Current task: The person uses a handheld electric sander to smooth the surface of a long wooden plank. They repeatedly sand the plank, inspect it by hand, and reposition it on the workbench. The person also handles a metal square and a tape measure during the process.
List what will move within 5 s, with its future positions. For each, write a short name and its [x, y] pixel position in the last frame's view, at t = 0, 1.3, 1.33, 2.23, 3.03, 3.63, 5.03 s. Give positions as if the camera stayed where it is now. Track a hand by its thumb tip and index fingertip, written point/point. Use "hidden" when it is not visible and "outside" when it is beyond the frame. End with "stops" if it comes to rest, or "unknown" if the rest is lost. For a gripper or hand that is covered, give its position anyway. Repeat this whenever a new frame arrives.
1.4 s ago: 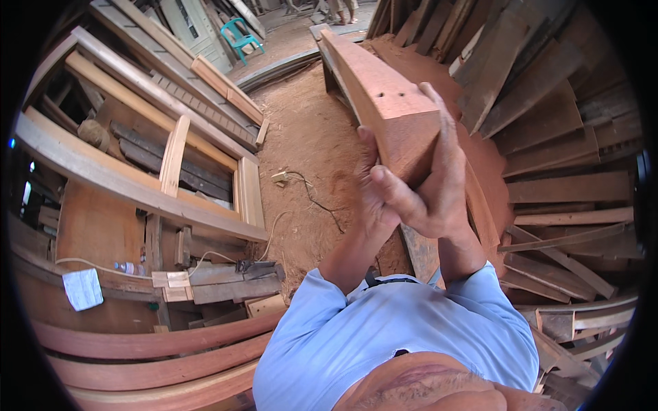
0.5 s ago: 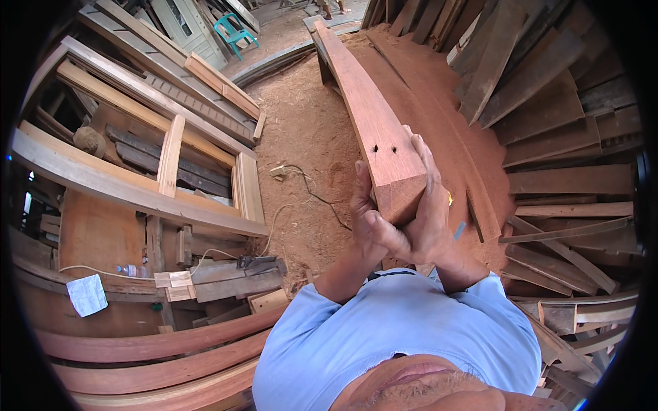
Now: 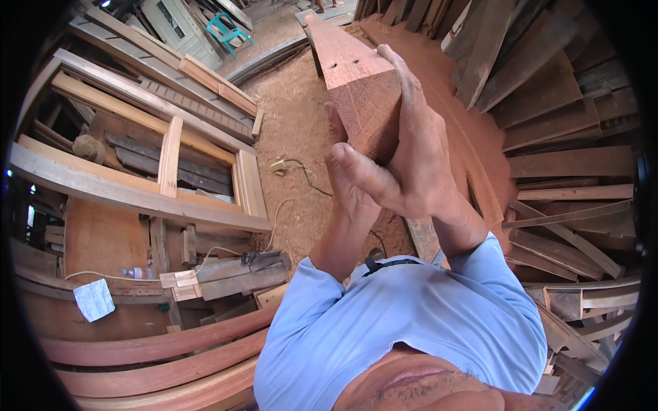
long reddish wooden plank: [347, 62] [353, 74] [351, 71] [344, 70] [354, 97] [356, 69] [374, 74]
left hand: [326, 117]/[368, 93] [347, 97]/[392, 69] [346, 95]/[391, 66] [339, 111]/[379, 82] [364, 130]/[392, 125] [351, 108]/[373, 80] [331, 129]/[363, 103]
right hand: [342, 153]/[391, 52] [377, 138]/[406, 51] [377, 132]/[403, 48] [369, 151]/[406, 57] [440, 146]/[414, 93] [500, 94]/[462, 63] [454, 102]/[427, 74]

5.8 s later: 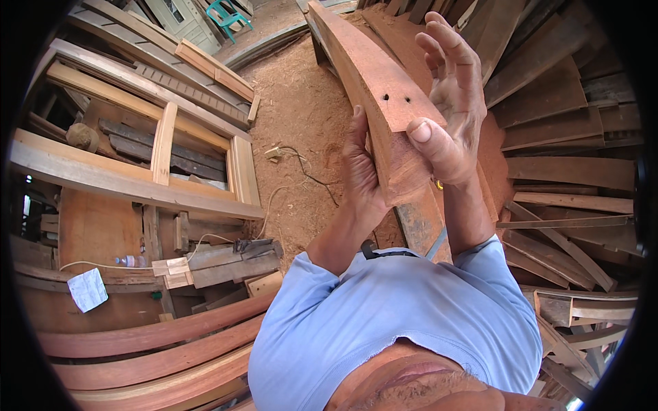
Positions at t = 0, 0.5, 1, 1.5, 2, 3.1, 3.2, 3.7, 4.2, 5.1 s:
long reddish wooden plank: [360, 70] [350, 88] [344, 103] [367, 119] [361, 156] [378, 131] [377, 128] [379, 129] [375, 136] [348, 154]
left hand: [354, 109]/[393, 97] [350, 131]/[387, 117] [352, 173]/[390, 149] [390, 209]/[397, 206] [370, 223]/[372, 229] [409, 219]/[402, 220] [408, 219]/[401, 220] [410, 216]/[401, 214] [407, 217]/[398, 212] [356, 229]/[360, 230]
right hand: [414, 135]/[435, 24] [393, 175]/[400, 64] [386, 229]/[375, 147] [407, 209]/[412, 199] [383, 230]/[387, 230] [399, 232]/[413, 222] [399, 232]/[413, 222] [400, 232]/[408, 223] [404, 231]/[407, 235] [363, 240]/[362, 252]

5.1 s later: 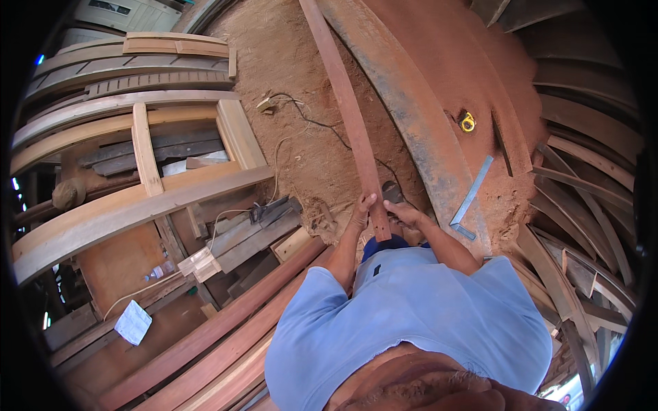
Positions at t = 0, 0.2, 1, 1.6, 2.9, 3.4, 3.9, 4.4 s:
long reddish wooden plank: [347, 103] [349, 104] [365, 106] [411, 106] [413, 104] [414, 112] [411, 96] [379, 94]
metal try square: [469, 200] [469, 200] [471, 195] [481, 229] [483, 224] stops
left hand: [373, 195]/[378, 190] [375, 196]/[380, 189] [384, 182]/[397, 182] [432, 189]/[422, 198] [396, 199]/[391, 201] [397, 211]/[390, 207] [418, 194]/[405, 188] [416, 190]/[396, 188]
right hand: [383, 204]/[383, 213] [389, 198]/[383, 208] [451, 230]/[459, 221] [474, 228]/[479, 226] [440, 198]/[465, 162] [439, 197]/[464, 162] [440, 196]/[466, 162] [408, 214]/[434, 178]

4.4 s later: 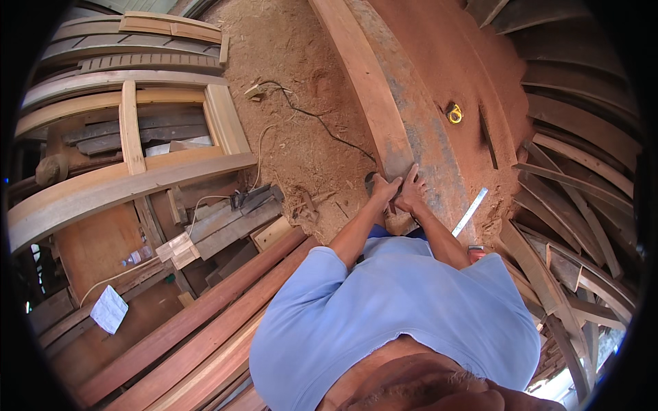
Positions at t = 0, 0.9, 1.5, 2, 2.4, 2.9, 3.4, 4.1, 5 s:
long reddish wooden plank: [368, 80] [383, 77] [382, 97] [363, 100] [359, 77] [359, 77] [347, 79] [360, 73] [389, 101]
red handheld electric sander: [476, 254] hidden hidden hidden hidden hidden hidden hidden [470, 274]
left hand: [401, 177]/[381, 175] [425, 179]/[409, 171] [397, 184]/[396, 181] [376, 187]/[370, 185] [376, 188]/[367, 185] [375, 190]/[360, 189] [356, 190]/[344, 192] [386, 186]/[381, 188] [409, 181]/[403, 187]
right hand: [393, 199]/[419, 165] [411, 190]/[425, 173] [407, 184]/[407, 175] [379, 186]/[387, 182] [387, 191]/[401, 192] [386, 193]/[400, 192] [368, 194]/[382, 192] [403, 187]/[412, 190] [469, 290]/[471, 290]

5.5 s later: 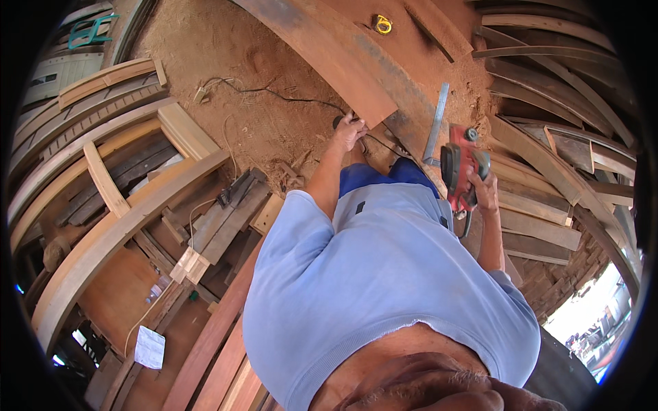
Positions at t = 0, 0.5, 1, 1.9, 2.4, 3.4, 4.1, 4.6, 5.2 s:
long reddish wooden plank: [319, 46] [327, 64] [316, 49] [332, 77] [308, 40] [314, 57] [305, 33] [286, 26] [288, 26]
red handheld electric sander: [463, 167] [382, 132] [336, 84] [383, 137] [311, 63] [367, 108] [435, 100] [476, 196] [475, 189]
left hand: [362, 117]/[357, 108] [331, 120]/[358, 117] [335, 123]/[363, 119] [330, 119]/[356, 118] [340, 119]/[360, 121] [335, 117]/[358, 117] [360, 100]/[352, 98] [351, 103]/[343, 98] [357, 101]/[348, 98]
right hand: [470, 169]/[470, 172] [393, 143]/[392, 146] [334, 91]/[344, 90] [385, 150]/[385, 135] [299, 63]/[313, 60] [370, 125]/[373, 117] [437, 100]/[440, 109] [476, 197]/[478, 198] [478, 196]/[478, 196]

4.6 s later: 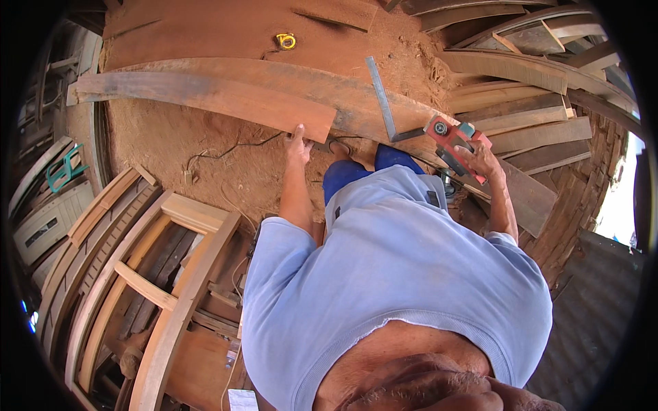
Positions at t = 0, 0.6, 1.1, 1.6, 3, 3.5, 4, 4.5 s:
long reddish wooden plank: [211, 95] [211, 94] [214, 91] [215, 89] [174, 147] [160, 139] [143, 120] [117, 99]
red handheld electric sander: [459, 147] [454, 140] [449, 148] [445, 138] hidden hidden hidden hidden
left hand: [302, 125]/[295, 123] [306, 120]/[300, 120] [308, 119]/[304, 117] [310, 118]/[310, 120] [265, 216]/[252, 221] [261, 217]/[245, 220] [243, 209]/[231, 217] [172, 150]/[163, 165]
right hand: [457, 149]/[463, 147] [460, 146]/[463, 144] [457, 154]/[461, 152] [451, 141]/[459, 146] [332, 109]/[348, 95] [327, 104]/[342, 93] [300, 72]/[305, 65] [197, 77]/[207, 69]

